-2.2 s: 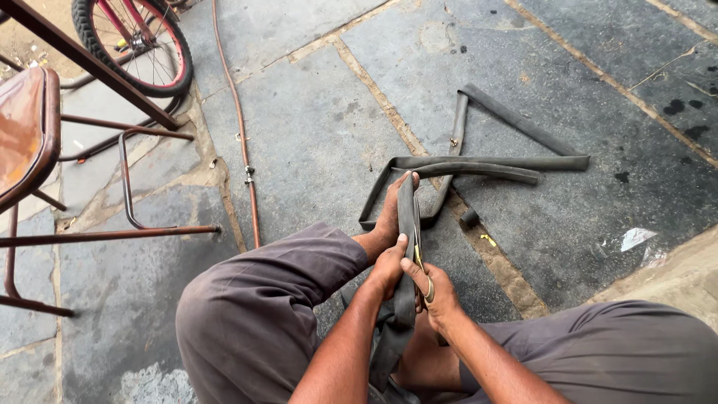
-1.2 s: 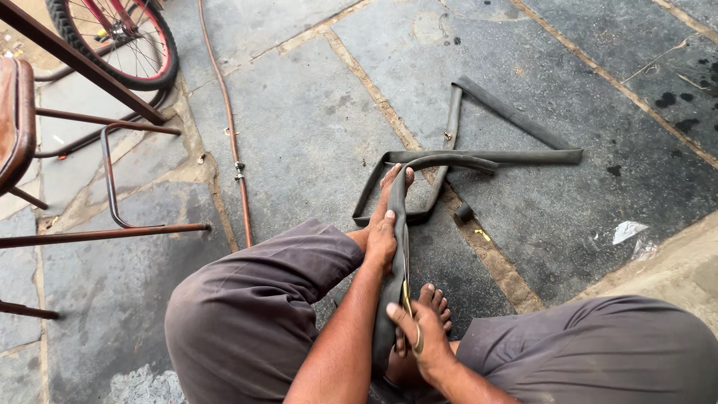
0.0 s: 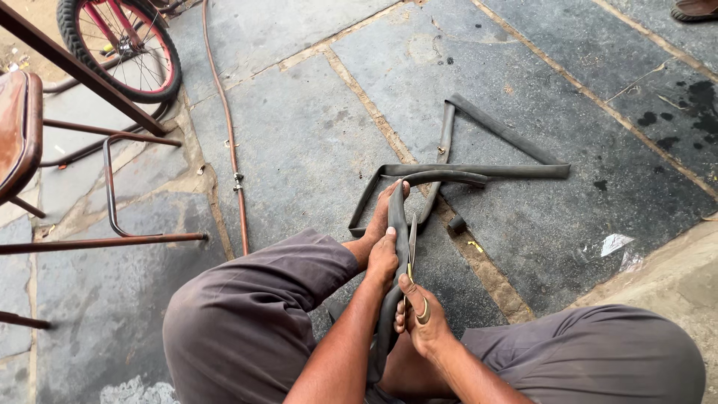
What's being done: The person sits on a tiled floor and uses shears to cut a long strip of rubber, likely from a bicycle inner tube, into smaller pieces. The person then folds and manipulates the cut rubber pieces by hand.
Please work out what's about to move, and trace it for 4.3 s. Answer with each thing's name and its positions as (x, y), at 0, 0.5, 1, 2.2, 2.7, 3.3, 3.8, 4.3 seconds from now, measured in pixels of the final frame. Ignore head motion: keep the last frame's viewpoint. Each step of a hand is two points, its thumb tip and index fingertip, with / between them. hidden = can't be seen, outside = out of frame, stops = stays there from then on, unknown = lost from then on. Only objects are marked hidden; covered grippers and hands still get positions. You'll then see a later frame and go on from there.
brass-handled shears: (409, 269) (410, 274) (407, 287) (407, 285) (409, 272) (404, 292) (405, 283) (406, 285)
left hand: (390, 230)/(403, 240) (390, 230)/(405, 240) (389, 241)/(402, 252) (388, 227)/(404, 239) (390, 234)/(405, 250) (379, 213)/(389, 195) (392, 222)/(396, 238) (388, 227)/(400, 242)
right hand: (405, 277)/(404, 294) (401, 282)/(404, 300) (394, 308)/(398, 320) (395, 296)/(402, 313) (398, 280)/(401, 293) (389, 310)/(394, 323) (393, 298)/(395, 312) (392, 297)/(399, 316)

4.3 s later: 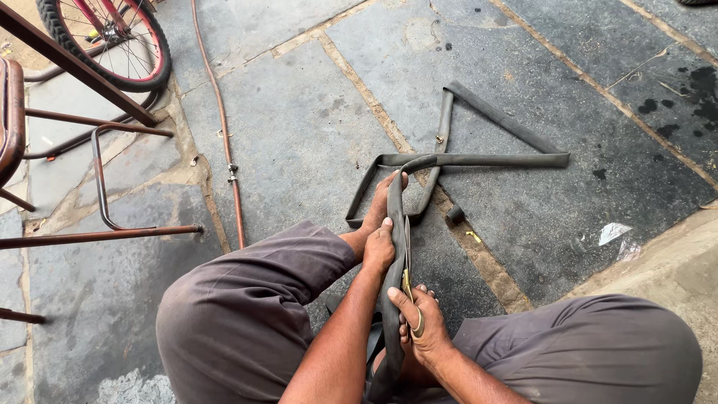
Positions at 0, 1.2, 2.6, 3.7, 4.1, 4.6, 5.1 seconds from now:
brass-handled shears: (406, 278) (399, 286) (409, 261) (412, 269) (411, 272) (408, 271) (424, 264)
slit gray rubber tube strip: (398, 252) (388, 254) (399, 245) (401, 253) (400, 251) (394, 269) (401, 302)
left hand: (387, 219)/(399, 234) (380, 198)/(393, 183) (390, 220)/(403, 239) (397, 205)/(393, 171) (390, 201)/(389, 171) (384, 185)/(392, 178) (398, 195)/(407, 191)
right hand: (392, 290)/(399, 309) (390, 306)/(387, 310) (396, 276)/(402, 287) (406, 286)/(403, 296) (401, 290)/(404, 301) (397, 292)/(402, 304) (415, 278)/(409, 288)

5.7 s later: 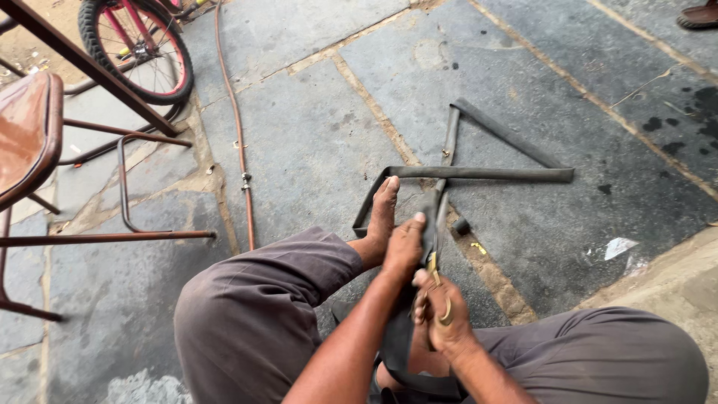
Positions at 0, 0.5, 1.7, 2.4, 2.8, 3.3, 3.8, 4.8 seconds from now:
brass-handled shears: (433, 264) (435, 259) (473, 243) (644, 202) (665, 221) hidden hidden outside
slit gray rubber tube strip: (402, 320) (398, 317) (399, 299) (509, 286) (492, 284) (521, 260) outside (662, 221)
left hand: (423, 213)/(429, 229) (419, 216)/(429, 225) (415, 216)/(425, 230) (390, 300)/(387, 298) (376, 323)/(375, 321) (512, 232)/(510, 225) outside (446, 241)/(444, 230)
right hand: (421, 274)/(418, 284) (421, 271)/(421, 285) (441, 254)/(445, 258) (608, 210)/(622, 193) (620, 226)/(637, 211) outside unknown

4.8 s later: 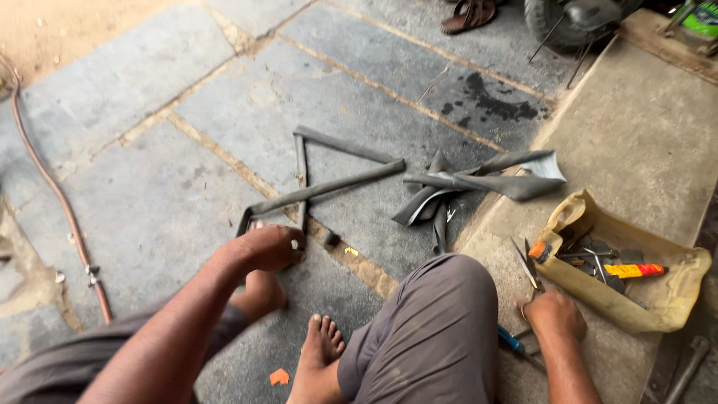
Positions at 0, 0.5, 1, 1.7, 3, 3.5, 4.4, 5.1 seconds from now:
brass-handled shears: (534, 283) (532, 290) (540, 294) (552, 299) stops
slit gray rubber tube strip: (471, 185) (471, 185) (463, 196) (399, 192) (389, 205) (395, 201) stops
left hand: (302, 257)/(301, 247) (287, 283)/(290, 269) (317, 268)/(317, 257) (321, 211)/(321, 191) (325, 220)/(326, 219) (326, 224)/(330, 216) (322, 225)/(325, 214) (326, 209)/(328, 214)
right hand: (515, 303)/(548, 300) (528, 290)/(546, 280) (414, 191)/(421, 178) (337, 208)/(335, 198) (338, 218)/(338, 214) (346, 206)/(342, 207) (358, 212)/(347, 201) (347, 207)/(349, 213)

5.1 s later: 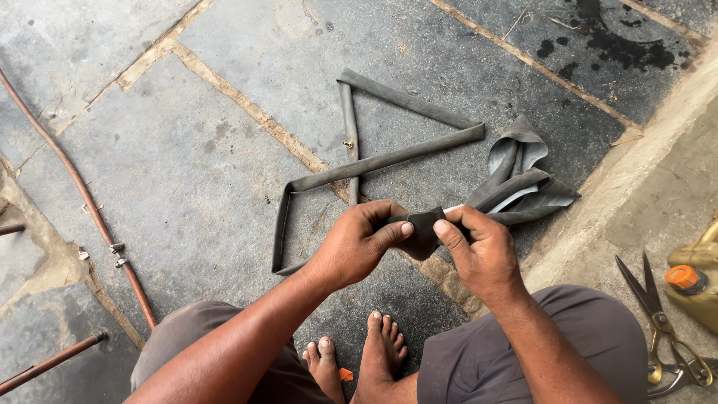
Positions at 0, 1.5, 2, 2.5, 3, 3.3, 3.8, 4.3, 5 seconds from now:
slit gray rubber tube strip: (494, 200) (489, 206) (502, 207) (524, 211) (515, 213) (502, 204) (494, 207) (496, 197) (496, 200)
left hand: (410, 228)/(409, 229) (411, 251)/(400, 249) (407, 252)/(397, 252) (398, 248)/(392, 241) (392, 256)/(395, 246) (408, 256)/(399, 254) (408, 249)/(397, 249) (418, 254)/(413, 249) (406, 237)/(400, 239)
right hand: (439, 225)/(438, 227) (420, 243)/(424, 230) (419, 244)/(425, 238) (418, 237)/(424, 231) (421, 238)/(434, 239) (417, 240)/(421, 239) (418, 240)/(419, 230) (429, 233)/(428, 229) (417, 233)/(419, 219)

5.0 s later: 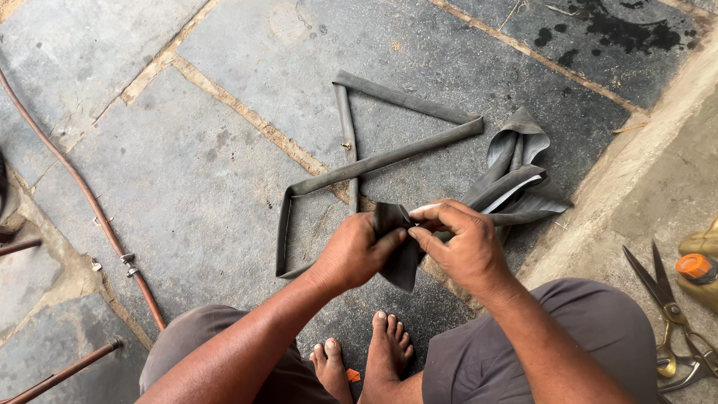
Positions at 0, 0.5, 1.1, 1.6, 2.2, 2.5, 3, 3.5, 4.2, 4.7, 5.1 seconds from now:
slit gray rubber tube strip: (494, 193) (492, 196) (493, 198) (486, 199) stops
left hand: (403, 236)/(398, 237) (400, 254)/(397, 244) (406, 245)/(403, 242) (403, 242)/(392, 239) (403, 254)/(403, 243) (393, 229)/(389, 227) (398, 236)/(391, 232) (396, 255)/(396, 243) (408, 247)/(400, 248) (419, 265)/(415, 263) (422, 273)/(411, 271)
right hand: (415, 231)/(416, 216) (416, 237)/(417, 229) (416, 231)/(417, 224) (412, 234)/(411, 225) (417, 237)/(418, 228) (407, 229)/(409, 210) (406, 230)/(408, 222) (414, 238)/(417, 230) (410, 232)/(413, 227) (425, 234)/(421, 237) (424, 228)/(419, 233)

